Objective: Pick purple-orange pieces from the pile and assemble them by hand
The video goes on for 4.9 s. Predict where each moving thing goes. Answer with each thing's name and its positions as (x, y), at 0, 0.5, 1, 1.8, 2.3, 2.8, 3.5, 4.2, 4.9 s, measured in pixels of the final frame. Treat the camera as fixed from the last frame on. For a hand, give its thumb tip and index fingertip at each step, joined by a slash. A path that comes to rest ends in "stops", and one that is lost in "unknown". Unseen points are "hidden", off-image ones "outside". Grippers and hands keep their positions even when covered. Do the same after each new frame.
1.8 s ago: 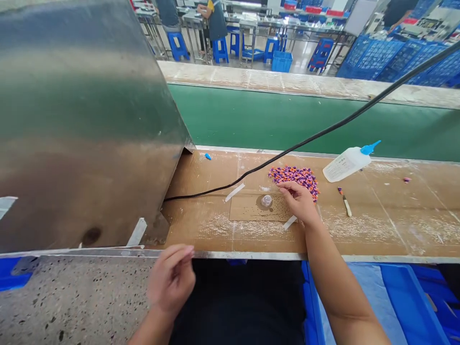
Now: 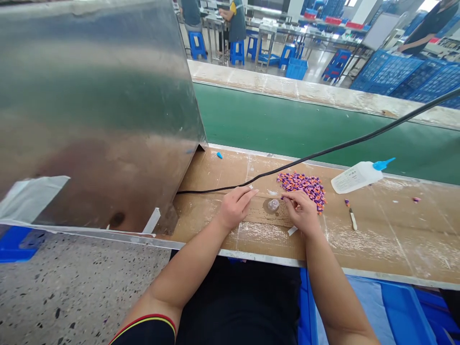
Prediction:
purple-orange piece: (282, 196) (287, 194) (284, 198) (279, 191) (281, 190) (279, 195) (279, 203) (274, 211) (274, 211)
small pink piece: (256, 191) (259, 196) (263, 198) (259, 196) (258, 194) (263, 195) (271, 197) (273, 207) (272, 209)
left hand: (248, 197)/(258, 191) (261, 197)/(262, 194) (271, 199)/(264, 200) (263, 194)/(258, 196) (264, 192)/(258, 195) (268, 191)/(261, 195) (274, 197)/(269, 200) (274, 208)/(269, 209) (274, 212)/(271, 212)
right hand: (284, 198)/(278, 197) (286, 194)/(284, 194) (283, 199)/(281, 199) (281, 194)/(276, 192) (283, 192)/(279, 189) (281, 198)/(277, 196) (281, 206)/(278, 203) (275, 215)/(273, 210) (274, 214)/(273, 211)

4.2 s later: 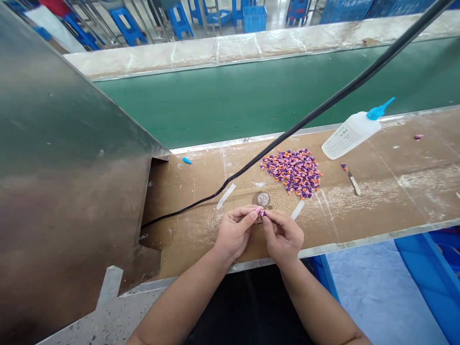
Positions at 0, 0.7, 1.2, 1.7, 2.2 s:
left hand: (260, 214)/(257, 212) (263, 216)/(260, 214) (260, 216)/(269, 211) (262, 218)/(268, 205) (263, 217)/(266, 207)

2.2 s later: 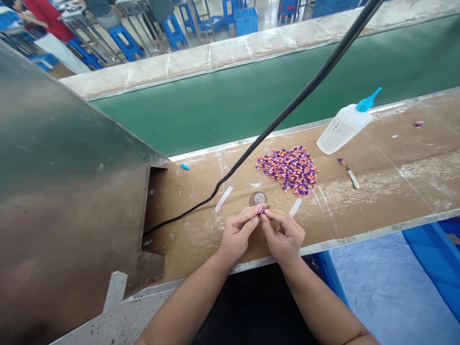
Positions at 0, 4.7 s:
right hand: (264, 214)/(261, 215) (262, 164)/(256, 161)

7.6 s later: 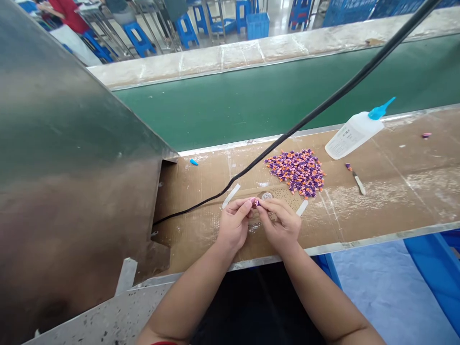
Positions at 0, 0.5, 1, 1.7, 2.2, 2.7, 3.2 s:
left hand: (253, 202)/(252, 201) (254, 203)/(253, 203) (256, 206)/(257, 204) (260, 217)/(262, 197) (259, 216)/(262, 200) (260, 208)/(257, 205) (260, 210)/(256, 208)
right hand: (260, 206)/(256, 204) (259, 207)/(255, 203) (260, 207)/(258, 206) (264, 206)/(262, 205) (266, 207)/(263, 205) (261, 210)/(262, 212) (261, 210)/(262, 213)

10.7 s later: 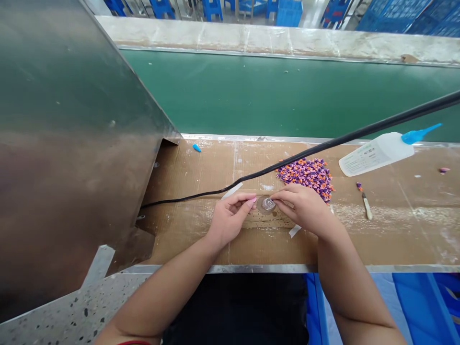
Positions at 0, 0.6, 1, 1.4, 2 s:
purple-orange piece: (270, 199) (271, 196) (262, 204) (260, 210) (259, 213)
left hand: (258, 201)/(257, 198) (256, 201)/(257, 199) (256, 200)/(252, 192) (257, 206)/(257, 202) (253, 211)/(252, 208)
right hand: (274, 199)/(270, 201) (275, 197)/(270, 197) (267, 202)/(259, 204) (265, 211)/(258, 209) (261, 216)/(256, 212)

